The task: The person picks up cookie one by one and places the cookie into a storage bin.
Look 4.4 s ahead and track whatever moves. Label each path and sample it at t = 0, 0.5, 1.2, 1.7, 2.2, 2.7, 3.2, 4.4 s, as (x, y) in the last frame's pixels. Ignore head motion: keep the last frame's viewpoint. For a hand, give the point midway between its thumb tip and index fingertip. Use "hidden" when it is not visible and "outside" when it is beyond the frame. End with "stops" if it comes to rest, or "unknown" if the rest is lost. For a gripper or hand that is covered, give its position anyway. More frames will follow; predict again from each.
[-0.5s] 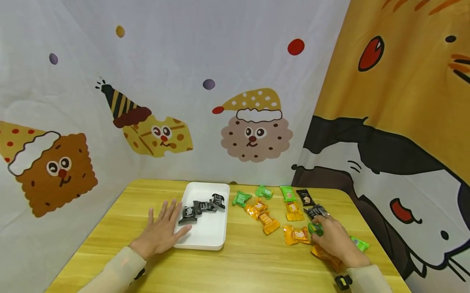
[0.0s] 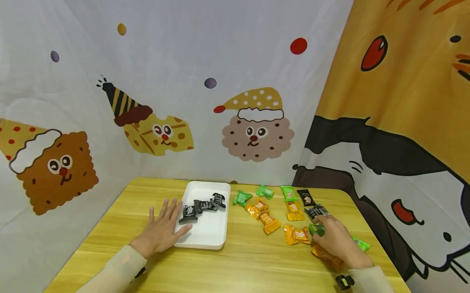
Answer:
green wrapped cookie: (316, 230) (315, 229) (306, 225) (293, 221) (272, 215) (249, 210) (231, 213) (206, 231)
right hand: (316, 230) (313, 229) (302, 224) (290, 220) (268, 216) (246, 212) (226, 215) (204, 236)

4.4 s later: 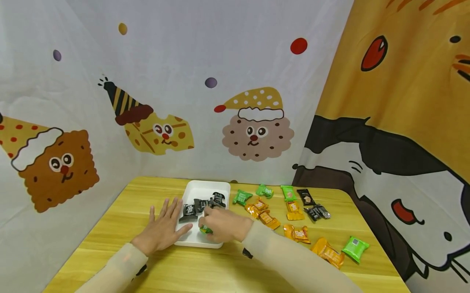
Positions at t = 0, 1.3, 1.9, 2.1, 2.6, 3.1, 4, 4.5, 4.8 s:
right hand: (204, 234) (222, 233) (249, 238) (261, 239) (289, 240) (305, 245) (318, 253) stops

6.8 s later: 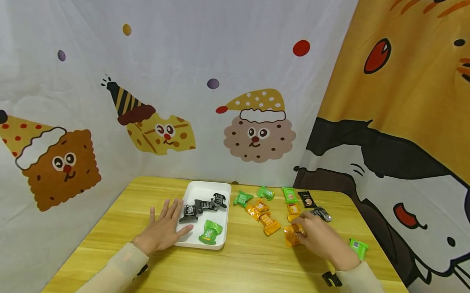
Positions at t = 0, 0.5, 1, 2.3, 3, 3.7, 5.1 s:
orange wrapped cookie: (297, 229) (274, 220) (253, 211) (205, 207) (209, 214) (215, 216) (215, 216)
right hand: (295, 232) (274, 222) (252, 214) (206, 211) (208, 215) (239, 218) (322, 229)

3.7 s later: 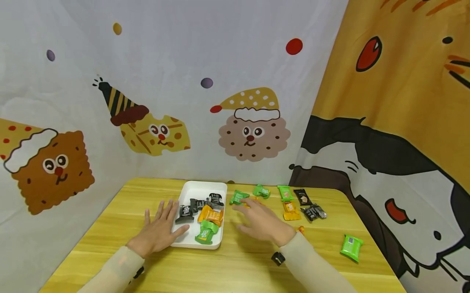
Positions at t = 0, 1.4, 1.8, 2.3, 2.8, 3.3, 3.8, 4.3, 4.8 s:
bright green wrapped cookie: (352, 247) hidden hidden (344, 243) (345, 242) (345, 241) (342, 240) (334, 236) (316, 228)
right hand: (235, 217) (318, 226) (333, 236) (338, 242) (343, 247) (343, 247) (341, 245) (332, 239) (314, 229)

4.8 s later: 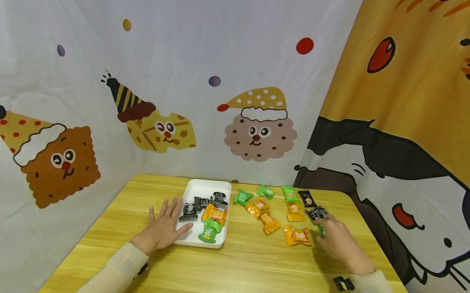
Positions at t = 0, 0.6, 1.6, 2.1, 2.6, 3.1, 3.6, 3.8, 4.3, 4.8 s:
bright green wrapped cookie: (321, 230) (289, 221) (230, 213) (205, 215) (200, 216) (201, 221) stops
right hand: (318, 231) (286, 223) (228, 215) (203, 218) (197, 217) (202, 215) (218, 219) (228, 222) (260, 230) (284, 240)

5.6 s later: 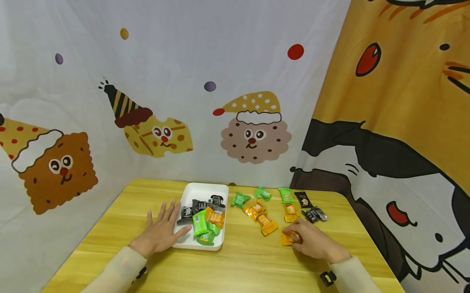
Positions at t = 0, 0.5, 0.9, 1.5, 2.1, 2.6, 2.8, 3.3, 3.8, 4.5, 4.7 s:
orange wrapped cookie: (290, 238) (288, 236) (287, 236) (285, 236) (282, 236) (278, 234) (278, 234) (256, 226) (225, 220) (196, 222) (193, 222)
right hand: (288, 242) (290, 240) (289, 240) (287, 241) (283, 240) (280, 238) (281, 238) (259, 228) (229, 224) (199, 225) (195, 224)

